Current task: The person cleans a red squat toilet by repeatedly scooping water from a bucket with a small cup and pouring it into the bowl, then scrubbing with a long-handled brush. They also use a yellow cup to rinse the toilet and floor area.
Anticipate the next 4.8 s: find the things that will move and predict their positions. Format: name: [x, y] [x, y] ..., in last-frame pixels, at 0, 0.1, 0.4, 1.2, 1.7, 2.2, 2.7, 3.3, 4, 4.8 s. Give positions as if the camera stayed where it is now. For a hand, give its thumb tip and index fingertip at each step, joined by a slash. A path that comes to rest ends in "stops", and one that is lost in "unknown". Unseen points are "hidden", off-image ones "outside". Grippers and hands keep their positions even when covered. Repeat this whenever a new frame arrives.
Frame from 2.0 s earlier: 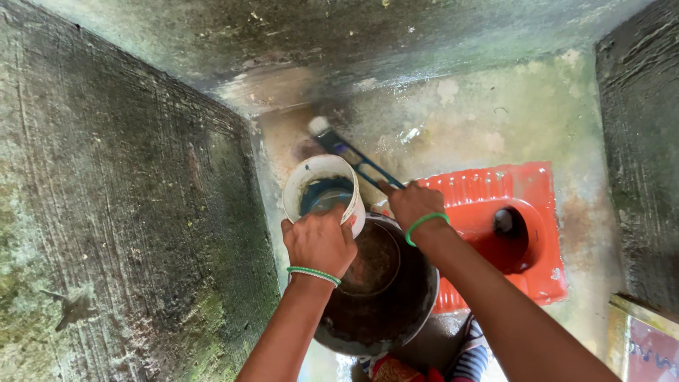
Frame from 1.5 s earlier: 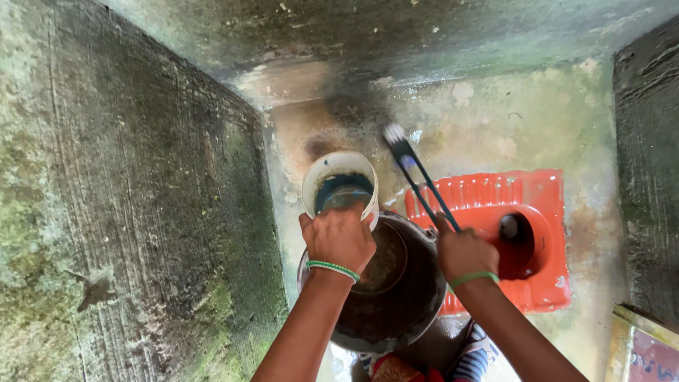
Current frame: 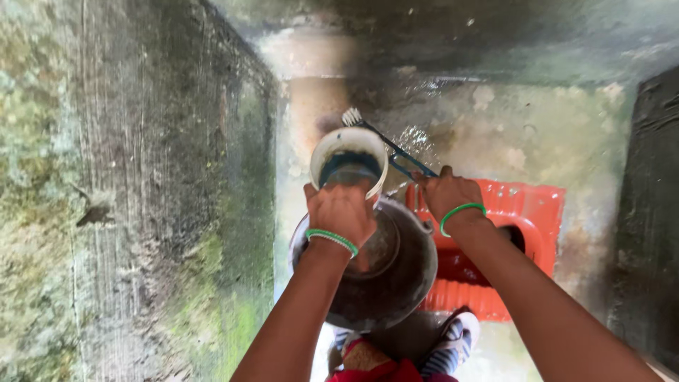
white plastic cup: [349, 164] [349, 162] [357, 172] [333, 218] [319, 347] outside outside outside outside outside
blue long-handled toilet brush: [395, 151] [402, 164] [426, 182] [430, 174] [462, 177] [428, 298] outside outside outside outside
left hand: [367, 204]/[365, 197] [370, 202]/[367, 194] [379, 208]/[371, 200] [324, 226]/[315, 215] outside/[346, 375] outside outside outside outside outside
right hand: [435, 190]/[422, 176] [440, 198]/[427, 185] [464, 228]/[453, 215] [470, 216]/[456, 202] [487, 246]/[487, 216] [482, 377]/[477, 345] outside outside outside outside

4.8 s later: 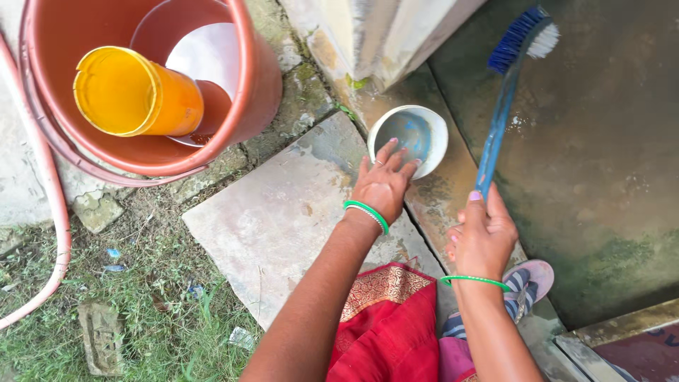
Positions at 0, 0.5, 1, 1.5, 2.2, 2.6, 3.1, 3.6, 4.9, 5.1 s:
white plastic cup: [408, 141] [405, 143] [405, 143] [405, 143] [405, 143] [405, 143] [405, 143] [405, 143] [389, 133] [424, 117]
blue long-handled toilet brush: [501, 115] [530, 107] [519, 123] [524, 128] [483, 124] [523, 107] [523, 121] [538, 121] [547, 88] [608, 88]
yellow plastic cup: [138, 94] [138, 94] [168, 78] [200, 101] [26, 135] [288, 199] [315, 194] [328, 202] outside outside
left hand: [405, 182]/[416, 161] [222, 125]/[127, 85] [205, 108]/[213, 99] [262, 124]/[261, 113] [137, 180]/[149, 160] [315, 244]/[329, 224] [382, 209]/[387, 194] [411, 225]/[418, 198] [382, 174]/[372, 157] [407, 167]/[400, 154]
right hand: [474, 193]/[482, 172] [497, 188]/[506, 162] [502, 177]/[502, 165] [512, 190]/[512, 175] [466, 191]/[471, 166] [480, 211]/[500, 179] [476, 221]/[496, 194] [486, 228]/[506, 197] [507, 201]/[516, 176] [572, 206]/[579, 180]

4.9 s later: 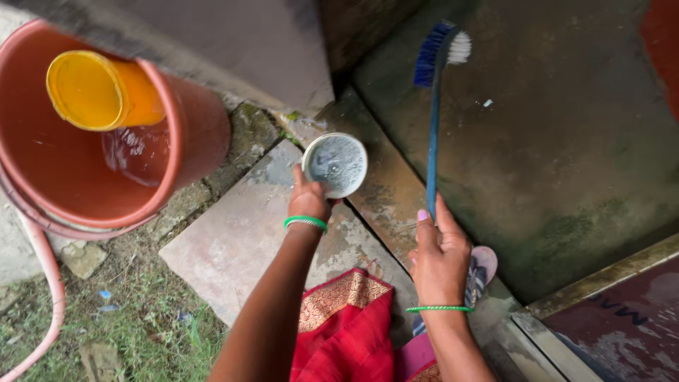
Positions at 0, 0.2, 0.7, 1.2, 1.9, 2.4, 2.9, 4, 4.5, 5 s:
white plastic cup: [335, 166] [355, 152] outside outside outside outside outside outside outside outside
blue long-handled toilet brush: [434, 122] [476, 118] outside outside hidden hidden outside outside outside outside
left hand: [338, 200]/[328, 186] [353, 192]/[345, 182] [641, 102]/[634, 62] outside outside outside outside outside outside outside
right hand: [421, 213]/[429, 190] [465, 210]/[473, 188] outside outside outside outside/[675, 41] outside outside outside outside

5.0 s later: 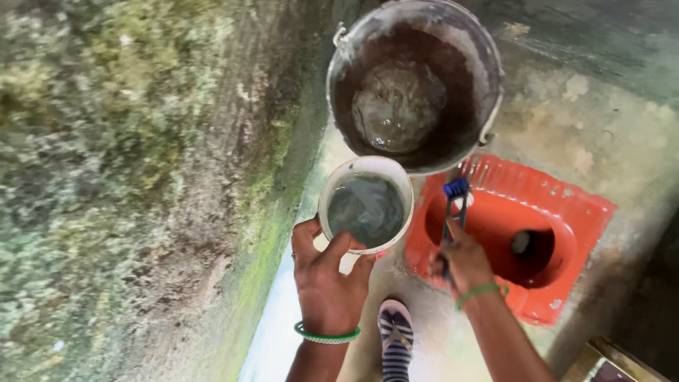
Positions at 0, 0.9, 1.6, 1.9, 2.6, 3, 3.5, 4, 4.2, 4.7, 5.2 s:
white plastic cup: [366, 206] [440, 208] [447, 213] [450, 212] [453, 212] [452, 207] [440, 211] [412, 226] [417, 220] [424, 215] [419, 227]
blue long-handled toilet brush: [454, 218] [495, 188] [456, 202] [458, 214] [464, 196] [467, 190] [450, 213] [459, 212] [467, 220] [465, 216] [457, 197]
left hand: [370, 260]/[356, 248] [437, 254]/[427, 228] [446, 258]/[432, 239] [445, 250]/[429, 240] [449, 253]/[437, 236] [439, 237]/[438, 215] [435, 250]/[420, 232] [411, 265]/[403, 246] [412, 264]/[406, 245] [423, 260]/[417, 241] [415, 272]/[409, 251]
right hand: [443, 246]/[445, 224] [480, 246]/[493, 223] [456, 258]/[462, 241] [452, 272]/[461, 249] [448, 262]/[462, 242] [454, 266]/[463, 239] [437, 281]/[450, 257] [446, 279]/[457, 255] [456, 286]/[464, 261] [454, 275]/[463, 252] [443, 263]/[454, 241]

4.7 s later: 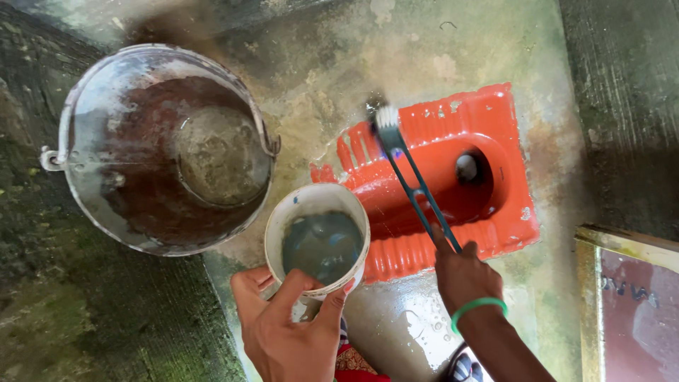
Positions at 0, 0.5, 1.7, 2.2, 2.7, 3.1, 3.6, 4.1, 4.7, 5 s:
white plastic cup: [317, 243] [330, 252] [322, 238] [325, 237] [321, 235] [328, 233] [398, 250] [597, 8] [604, 52] [538, 106]
blue long-handled toilet brush: [416, 186] [395, 171] [387, 153] [398, 141] [382, 90] [414, 172] [488, 125] [632, 34] [573, 116] [539, 102]
left hand: [343, 294]/[320, 280] [351, 306]/[327, 289] [345, 291]/[319, 287] [344, 288]/[319, 280] [347, 290]/[319, 284] [356, 290]/[327, 279] [420, 312]/[395, 294] [596, 59]/[585, 38] [604, 100]/[569, 78] [538, 162]/[506, 146]
right hand: [437, 257]/[437, 225] [418, 251]/[419, 218] [413, 241]/[409, 202] [424, 231]/[420, 190] [415, 181]/[404, 139] [445, 257]/[446, 216] [502, 214]/[509, 183] [633, 106]/[634, 76] [568, 166]/[572, 133] [539, 181]/[543, 148]

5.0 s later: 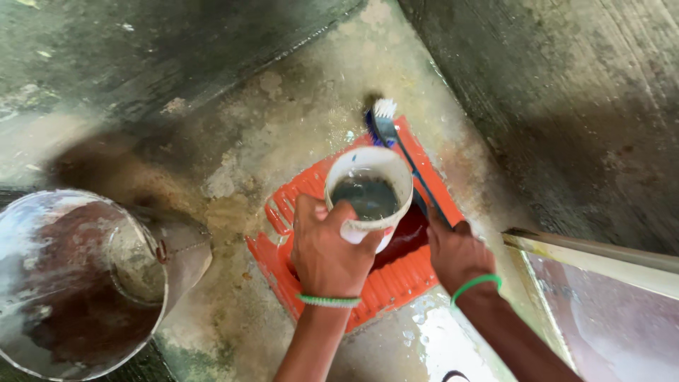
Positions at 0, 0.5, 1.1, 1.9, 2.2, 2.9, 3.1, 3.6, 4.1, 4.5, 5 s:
white plastic cup: [368, 193] [322, 260] [318, 269] [333, 207] [285, 311] [284, 307] [284, 303] [280, 299] [276, 295] stops
blue long-handled toilet brush: [414, 172] [405, 142] [407, 211] [416, 192] [424, 191] [429, 185] [445, 228] [439, 231] [435, 220] [443, 202] [449, 184]
left hand: [384, 231]/[354, 226] [341, 302]/[311, 294] [332, 310]/[298, 300] [356, 246]/[323, 241] [309, 355]/[283, 358] [311, 353]/[280, 358] [309, 349]/[281, 347] [299, 352]/[278, 348] [294, 351]/[275, 344] [288, 351]/[269, 343] [287, 356]/[272, 346]
right hand: [434, 232]/[432, 205] [427, 213]/[424, 192] [420, 293]/[418, 253] [441, 253]/[443, 227] [434, 257]/[436, 228] [447, 254]/[445, 226] [465, 297]/[463, 264] [468, 302]/[464, 267] [454, 287]/[453, 255] [455, 272]/[456, 245] [463, 248]/[463, 224]

